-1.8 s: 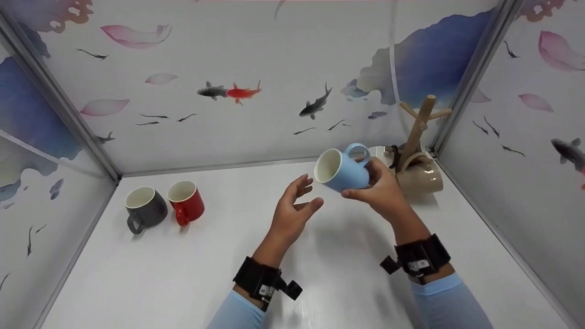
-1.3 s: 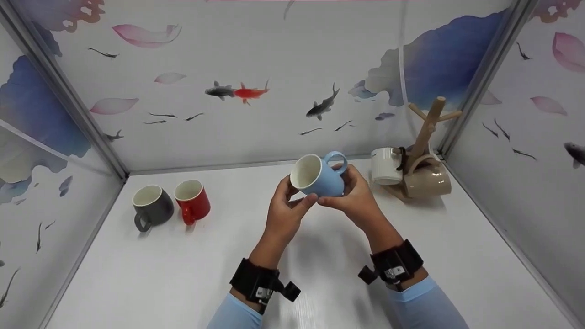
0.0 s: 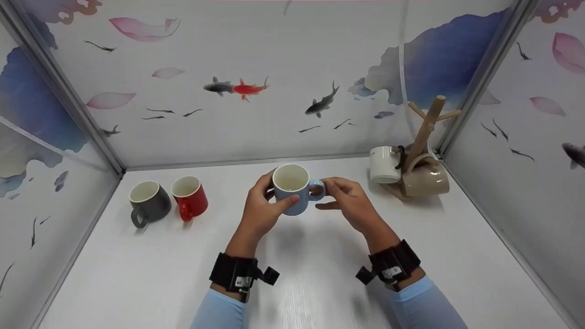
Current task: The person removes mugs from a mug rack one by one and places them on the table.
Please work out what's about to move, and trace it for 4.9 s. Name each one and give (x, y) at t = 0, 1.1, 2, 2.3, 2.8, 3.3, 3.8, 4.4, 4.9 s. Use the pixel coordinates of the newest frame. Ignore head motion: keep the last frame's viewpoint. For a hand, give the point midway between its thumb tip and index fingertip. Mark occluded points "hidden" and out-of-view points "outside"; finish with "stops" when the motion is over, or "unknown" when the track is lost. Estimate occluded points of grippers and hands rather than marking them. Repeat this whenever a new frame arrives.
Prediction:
light blue mug: (292, 189) (290, 189) (294, 193) (301, 197) (308, 191) (313, 187) (305, 187) (238, 182) (225, 189)
left hand: (295, 183) (292, 188) (297, 192) (303, 197) (298, 193) (312, 203) (301, 200) (242, 195) (228, 199)
right hand: (321, 186) (311, 204) (308, 198) (305, 204) (310, 198) (316, 195) (315, 192) (313, 190) (298, 203)

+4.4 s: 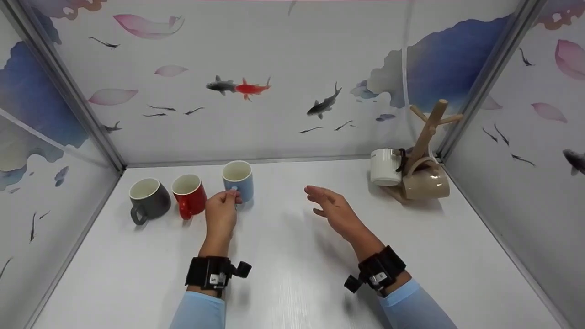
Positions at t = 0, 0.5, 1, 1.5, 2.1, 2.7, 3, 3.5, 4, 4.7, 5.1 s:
light blue mug: (239, 181) (225, 188) stops
left hand: (242, 194) (228, 198) (226, 201) (222, 201) (266, 184) (308, 186) (314, 189) (325, 197) (343, 208) (353, 216) (352, 217)
right hand: (314, 191) (298, 203) (300, 200) (302, 199) (308, 195) (321, 188) (330, 184) (381, 150) (441, 96) (440, 102) (435, 104)

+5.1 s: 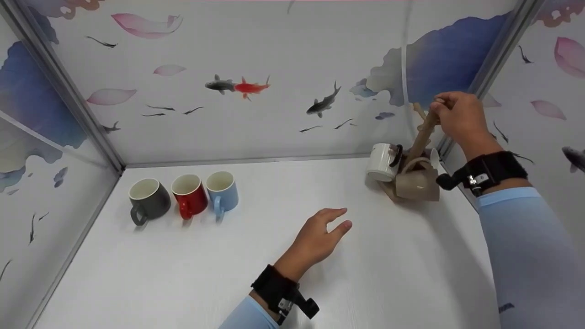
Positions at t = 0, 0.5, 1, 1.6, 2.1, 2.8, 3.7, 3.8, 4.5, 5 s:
beige mug: (417, 183) (417, 183) (417, 183) (417, 183) (417, 183) (417, 183) (400, 179) stops
right hand: (435, 102) (426, 105) (423, 105) (423, 104) (431, 103) (434, 149) (408, 180) stops

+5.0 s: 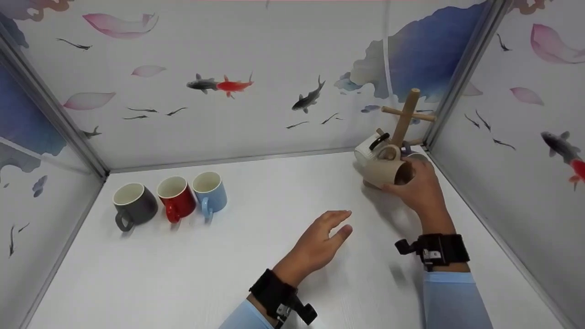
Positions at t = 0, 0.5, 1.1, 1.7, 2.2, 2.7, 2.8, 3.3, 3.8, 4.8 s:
beige mug: (387, 171) (378, 175) (323, 204) (310, 225) (309, 224) (305, 210) (302, 205) (267, 185) (245, 185) (244, 185)
left hand: (355, 219) (335, 203) (305, 192) (298, 219) (299, 218) (291, 210) (289, 207) (261, 196) (250, 197) (251, 202)
right hand: (395, 174) (383, 174) (329, 206) (313, 229) (314, 226) (313, 211) (313, 205) (301, 206) (293, 208) (292, 209)

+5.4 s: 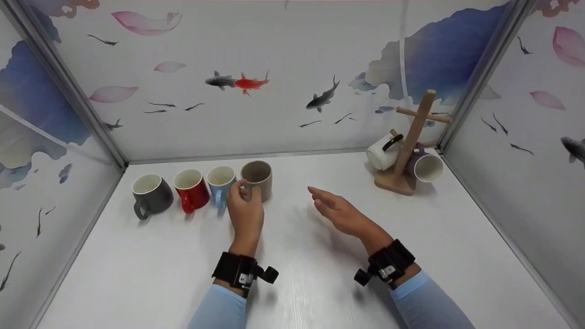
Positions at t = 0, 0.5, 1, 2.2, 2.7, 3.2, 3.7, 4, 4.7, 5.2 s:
left hand: (258, 187) (308, 192) (328, 202) (353, 223) (354, 227) (354, 224) stops
right hand: (315, 196) (339, 180) (373, 162) (432, 87) (426, 94) (424, 97) (420, 99) stops

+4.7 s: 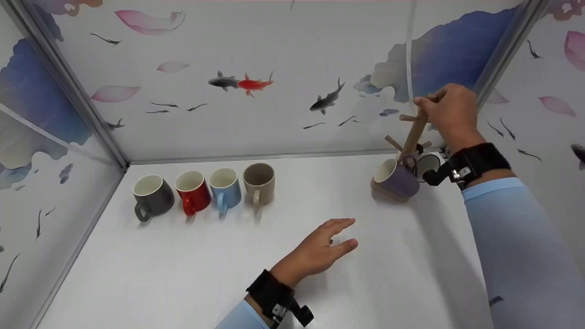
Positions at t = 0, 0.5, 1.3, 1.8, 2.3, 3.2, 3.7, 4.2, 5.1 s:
purple mug: (397, 179) (397, 179) (397, 179) (397, 179) (393, 175) (393, 173) (393, 173) (392, 171) (384, 169)
left hand: (360, 229) (360, 228) (359, 227) (358, 226) (359, 227) (367, 232) (365, 232) (362, 228) (337, 203)
right hand: (424, 102) (424, 102) (430, 146) (420, 171) (406, 175) (401, 173) (401, 176) (400, 174) (394, 171)

